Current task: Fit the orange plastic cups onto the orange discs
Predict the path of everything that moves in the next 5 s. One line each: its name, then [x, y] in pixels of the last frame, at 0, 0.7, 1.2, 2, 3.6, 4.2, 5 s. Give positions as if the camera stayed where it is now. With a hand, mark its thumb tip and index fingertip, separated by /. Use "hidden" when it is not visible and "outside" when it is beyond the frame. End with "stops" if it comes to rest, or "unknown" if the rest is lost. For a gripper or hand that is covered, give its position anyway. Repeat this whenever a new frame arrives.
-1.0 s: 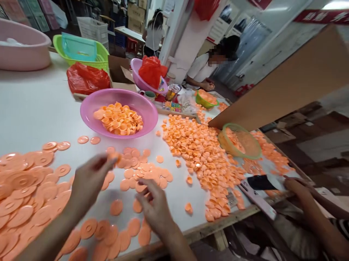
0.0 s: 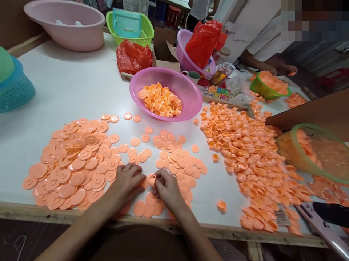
orange plastic cup: [152, 179] [145, 179] [144, 177] [160, 176] hidden hidden hidden
orange plastic disc: [144, 183] [143, 180] [143, 178] [159, 172] hidden hidden hidden
orange plastic cup: [221, 207] [221, 207] [221, 207] [221, 207] [221, 206] [154, 180] [146, 177]
left hand: [142, 186]/[145, 182] [144, 180]/[147, 182] [145, 180]/[143, 185] [160, 172]/[161, 172] [141, 179]/[146, 176] [143, 179]/[146, 175] [143, 176]/[146, 175]
right hand: [159, 182]/[157, 179] [152, 181]/[151, 185] [149, 179]/[149, 184] [167, 180]/[166, 169] [230, 209]/[229, 201] [152, 182]/[151, 175] [149, 174]/[150, 178]

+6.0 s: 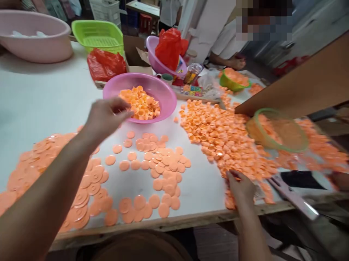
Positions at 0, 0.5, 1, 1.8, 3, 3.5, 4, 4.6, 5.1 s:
orange plastic cup: [231, 175] [187, 166] [132, 178] hidden hidden hidden hidden hidden hidden
orange plastic cup: hidden hidden hidden hidden [189, 171] [143, 186] [141, 182] [142, 161] hidden
orange plastic disc: hidden hidden hidden hidden [141, 185] [140, 184] [139, 183] [141, 163] hidden
left hand: [132, 111]/[130, 110] [129, 184]/[134, 177] [132, 180]/[134, 175] [91, 175]/[85, 160] [135, 190]/[140, 181] [134, 187]/[138, 183] [140, 183]/[143, 186] [139, 160]/[139, 164] [132, 186]/[136, 185]
right hand: [228, 168]/[228, 171] [188, 165]/[188, 165] [138, 178]/[137, 182] [147, 98]/[149, 97] [188, 167]/[191, 169] [145, 183]/[145, 184] [146, 182]/[146, 187] [175, 173]/[172, 170] [203, 178]/[201, 179]

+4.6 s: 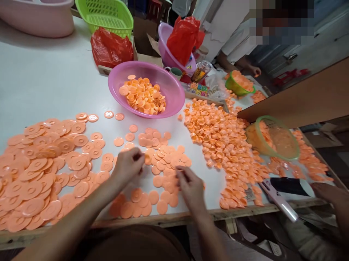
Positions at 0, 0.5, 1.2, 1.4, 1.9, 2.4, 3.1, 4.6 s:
orange plastic cup: [201, 186] [203, 186] [147, 176] [140, 176] [136, 168] hidden hidden hidden
orange plastic disc: hidden hidden [140, 176] [139, 177] [136, 171] hidden hidden hidden
left hand: [145, 157]/[144, 161] [135, 182]/[140, 182] [136, 179]/[140, 174] [137, 177]/[138, 178] [136, 172]/[135, 178] [100, 169]/[102, 162] [126, 172]/[131, 168] [139, 181]/[142, 180]
right hand: [179, 172]/[175, 169] [204, 179]/[201, 179] [149, 174]/[149, 176] [144, 173]/[144, 177] [141, 172]/[141, 178] [163, 99]/[165, 95] [210, 182]/[211, 175] [145, 179]/[147, 183]

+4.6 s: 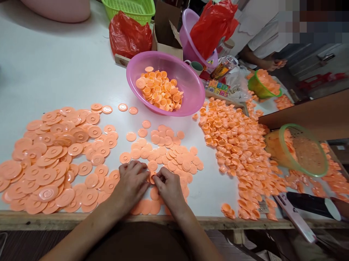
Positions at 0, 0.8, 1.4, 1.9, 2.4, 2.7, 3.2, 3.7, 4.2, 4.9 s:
orange plastic cup: [154, 178] [151, 180] [149, 180] [151, 156] [169, 170] [172, 178] [168, 148] hidden hidden hidden
orange plastic disc: [151, 178] [153, 179] [151, 180] [152, 155] [170, 166] [173, 173] [168, 146] hidden hidden hidden
orange plastic cup: hidden hidden hidden hidden hidden hidden hidden [193, 143] [164, 175] [147, 181]
left hand: [149, 179]/[151, 178] [153, 177]/[150, 180] [151, 178]/[150, 181] [153, 159]/[149, 158] [164, 173]/[166, 161] [168, 179]/[172, 171] [170, 144]/[166, 141] [128, 149]/[130, 146] [136, 171]/[136, 177] [144, 182]/[146, 183]
right hand: [155, 177]/[157, 182] [196, 137]/[192, 137] [212, 134]/[217, 129] [207, 162]/[203, 160] [170, 173]/[170, 163] [176, 180]/[177, 168] [187, 158]/[183, 151] [195, 141]/[192, 141] [166, 171]/[165, 172] [152, 179]/[152, 184]

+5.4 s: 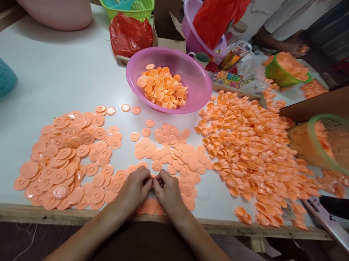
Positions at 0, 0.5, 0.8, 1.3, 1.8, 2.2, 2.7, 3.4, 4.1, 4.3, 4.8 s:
orange plastic cup: [153, 177] [153, 191] [157, 193] [172, 109] hidden hidden hidden hidden hidden hidden hidden
orange plastic disc: [152, 178] [152, 187] [156, 188] [171, 107] hidden hidden hidden hidden hidden hidden hidden
orange plastic cup: hidden hidden hidden hidden hidden hidden hidden [221, 167] [154, 176] [148, 170] [146, 166]
left hand: [150, 180]/[147, 188] [155, 196]/[156, 183] [157, 195]/[161, 184] [180, 120]/[175, 106] [130, 197]/[139, 174] [115, 169]/[120, 153] [134, 189]/[136, 167] [126, 196]/[136, 193] [134, 178]/[137, 172] [138, 171]/[138, 171] [139, 167]/[142, 172]
right hand: [155, 181]/[156, 187] [162, 193]/[157, 190] [165, 193]/[159, 186] [186, 167]/[185, 158] [164, 196]/[155, 192] [142, 196]/[136, 180] [198, 177]/[194, 170] [223, 168]/[219, 164] [158, 173]/[156, 176] [151, 166]/[150, 170] [151, 163]/[150, 168]

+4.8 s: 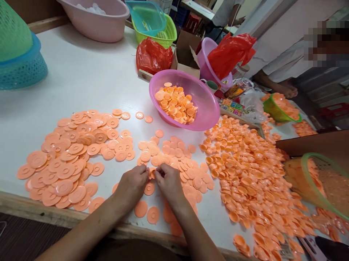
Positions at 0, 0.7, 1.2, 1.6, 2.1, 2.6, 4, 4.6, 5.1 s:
orange plastic cup: hidden hidden [217, 162] [208, 165] [144, 175] [142, 171] [150, 186] [158, 166] hidden
orange plastic disc: hidden hidden [141, 181] [145, 174] [141, 176] [140, 171] [149, 187] [164, 169] hidden
left hand: [145, 174]/[147, 179] [151, 172]/[150, 178] [171, 123]/[170, 122] [141, 171]/[140, 171] [137, 173]/[137, 179] [141, 172]/[139, 180] [147, 187]/[150, 189] [157, 161]/[153, 166] [142, 202]/[151, 201]
right hand: [157, 172]/[157, 176] [156, 172]/[153, 176] [215, 161]/[212, 158] [209, 161]/[207, 163] [150, 173]/[147, 177] [147, 173]/[145, 178] [156, 187]/[154, 192] [193, 173]/[189, 173] [203, 181]/[200, 182]

